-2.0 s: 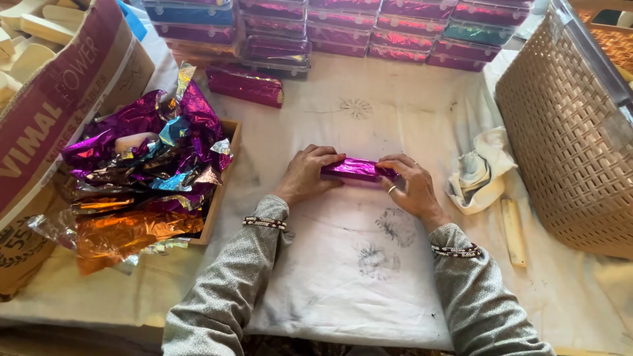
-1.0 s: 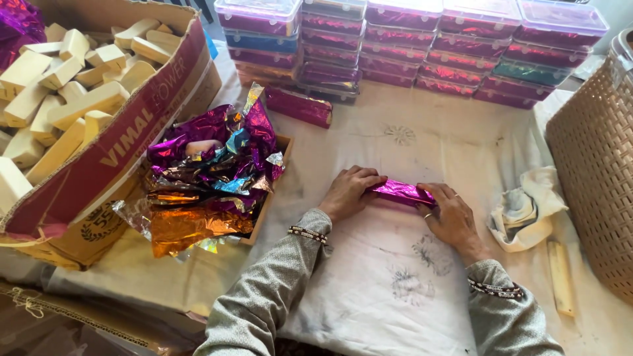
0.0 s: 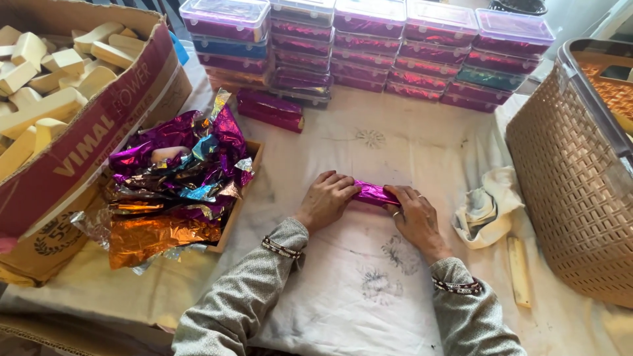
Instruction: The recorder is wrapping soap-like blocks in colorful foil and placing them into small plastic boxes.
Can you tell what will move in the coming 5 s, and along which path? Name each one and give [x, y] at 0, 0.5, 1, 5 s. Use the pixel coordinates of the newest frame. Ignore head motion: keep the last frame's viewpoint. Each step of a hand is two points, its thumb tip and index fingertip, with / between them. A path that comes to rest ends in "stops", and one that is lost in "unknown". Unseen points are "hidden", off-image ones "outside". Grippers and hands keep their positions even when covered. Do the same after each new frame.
left hand: [351, 195]/[357, 186] [352, 198]/[364, 168] [367, 209]/[389, 189] unknown

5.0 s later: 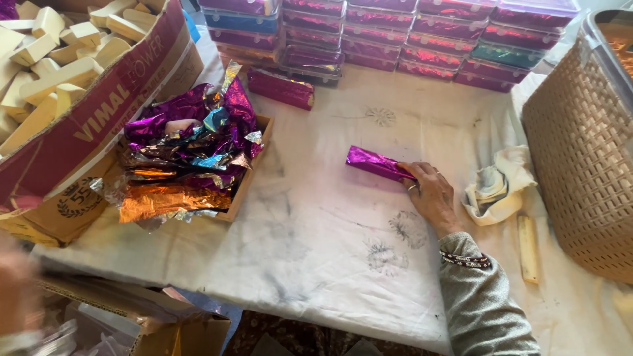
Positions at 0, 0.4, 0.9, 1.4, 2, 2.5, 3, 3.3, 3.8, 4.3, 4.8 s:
purple foil-wrapped block: [382, 166] [432, 152] [431, 151] [431, 150] [434, 144] stops
clear plastic box with hinged lid: hidden [352, 123] [370, 157] [380, 161] [382, 160] [378, 154] [382, 158] [381, 161] [384, 160] [386, 178] [375, 183]
right hand: [405, 180]/[401, 162] [441, 174]/[446, 156] [442, 174]/[447, 157] [444, 175]/[450, 156] [412, 172]/[421, 155] [409, 175]/[410, 156] [414, 169]/[414, 160] [417, 168]/[416, 161] [403, 174]/[411, 159] [419, 167]/[441, 147] [416, 170]/[414, 164]

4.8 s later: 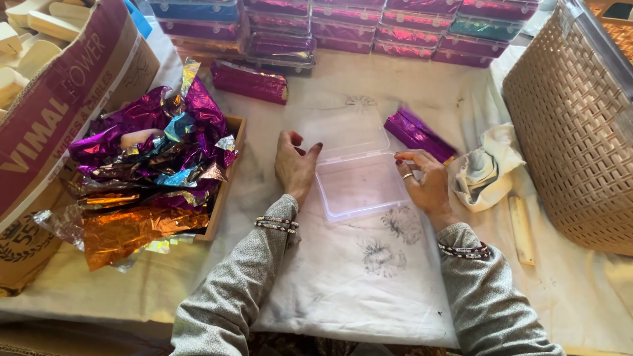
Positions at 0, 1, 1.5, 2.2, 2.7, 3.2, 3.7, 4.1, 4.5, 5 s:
purple foil-wrapped block: [419, 135] [415, 138] [387, 150] [378, 165] [378, 164] [366, 183] [361, 199] [360, 200] [368, 185] [368, 185]
left hand: [320, 144]/[299, 139] [320, 143]/[311, 127] [350, 159]/[322, 119] [357, 177]/[356, 151] [351, 168]/[350, 149] [318, 150]/[299, 131] [312, 145]/[294, 125] [314, 144]/[297, 123] [313, 146]/[295, 121] [320, 143]/[314, 121]
right hand: [401, 161]/[398, 155] [429, 158]/[430, 144] [418, 160]/[413, 150] [409, 163]/[401, 156] [399, 174]/[398, 151] [390, 187]/[383, 163] [393, 205]/[376, 184] [381, 201]/[369, 186] [385, 167]/[388, 151] [413, 160]/[417, 150]

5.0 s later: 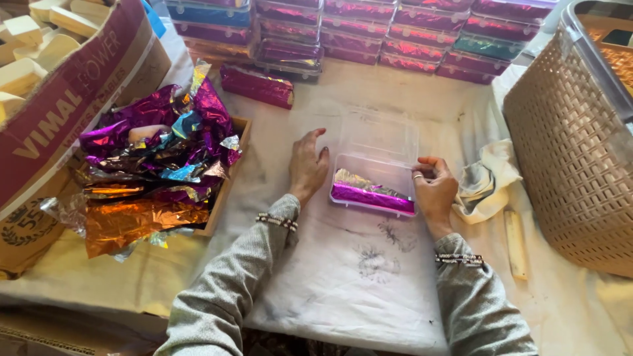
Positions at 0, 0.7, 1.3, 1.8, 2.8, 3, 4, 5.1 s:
pink foil-wrapped block: [256, 88] [254, 88] [254, 91] [273, 101] [349, 148] [351, 151] [395, 174] [381, 183]
left hand: [327, 149]/[323, 127] [281, 99]/[286, 66] [274, 103]/[273, 93] [291, 104]/[291, 85] [313, 135]/[321, 133] [318, 137]/[325, 136] [340, 182]/[336, 153] [337, 176]/[341, 160]
right hand: [417, 171]/[421, 161] [420, 170]/[421, 163] [420, 171]/[420, 165] [420, 171]/[420, 165] [383, 185]/[397, 157] [379, 183]/[388, 162] [431, 171]/[428, 164] [438, 158]/[440, 162]

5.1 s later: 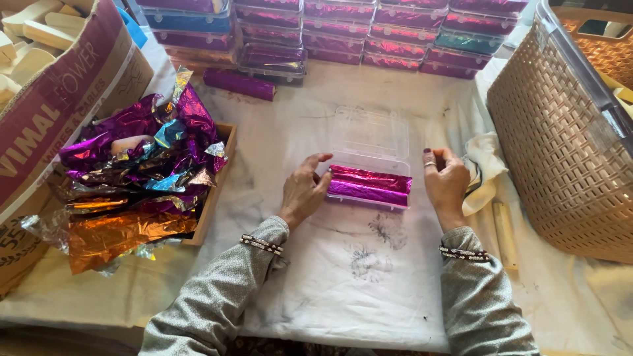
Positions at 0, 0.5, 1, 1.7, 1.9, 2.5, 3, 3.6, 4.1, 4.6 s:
purple foil-wrapped block: [368, 193] [368, 193] [368, 193] [368, 193] [368, 193] [368, 193] [368, 193] [372, 170] [370, 171] [375, 166]
clear plastic box with hinged lid: [369, 178] [369, 178] [369, 178] [369, 178] [369, 178] [369, 178] [369, 178] [386, 165] [388, 163] [395, 156]
pink foil-wrapped block: [370, 179] [370, 179] [370, 179] [370, 179] [370, 179] [370, 179] [370, 179] [381, 160] [384, 160] [396, 155]
purple foil-wrapped block: [239, 84] [239, 84] [237, 86] [271, 137] [285, 165] [295, 163] [296, 142] [318, 157] [311, 147] [308, 154]
left hand: [327, 175]/[330, 158] [307, 134]/[304, 119] [266, 96]/[263, 79] [298, 138]/[300, 125] [309, 166]/[320, 140] [293, 182]/[284, 156] [295, 166]/[276, 145] [310, 182]/[302, 156] [306, 172]/[293, 149] [305, 173]/[293, 152]
right hand: [426, 152]/[428, 156] [414, 163]/[416, 172] [409, 164]/[411, 171] [412, 163]/[415, 171] [413, 163]/[416, 170] [429, 156]/[428, 163] [376, 189]/[388, 170] [373, 178]/[384, 172] [369, 184]/[377, 165] [391, 178]/[377, 165]

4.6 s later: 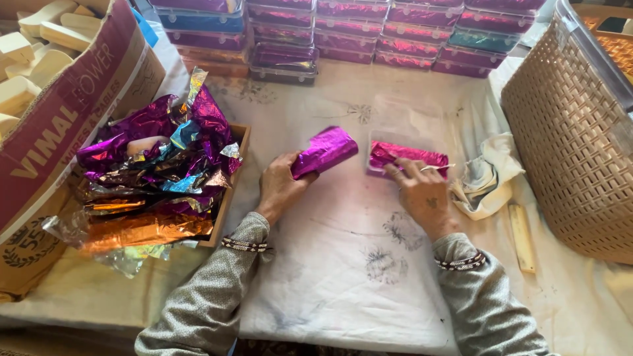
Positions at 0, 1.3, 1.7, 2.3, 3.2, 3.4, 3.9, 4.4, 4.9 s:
purple foil-wrapped block: [388, 166] [416, 164] stops
pink foil-wrapped block: [408, 155] [422, 152] stops
purple foil-wrapped block: [320, 155] [347, 192] [348, 195] [352, 201] [349, 203] [350, 188] [359, 191] [365, 194] [356, 175]
left hand: [317, 174]/[305, 153] [324, 185]/[322, 180] [324, 185]/[321, 168] [335, 213]/[329, 190] [332, 209]/[331, 189] [311, 163]/[324, 155] [346, 211]/[354, 176] [338, 203]/[336, 152] [329, 178]/[327, 158]
right hand: [404, 178]/[389, 166] [381, 182]/[379, 170] [380, 186]/[379, 177] [382, 190]/[382, 180] [364, 214]/[359, 192] [374, 201]/[366, 184] [392, 191]/[379, 185] [403, 186]/[377, 190] [412, 164]/[394, 175]

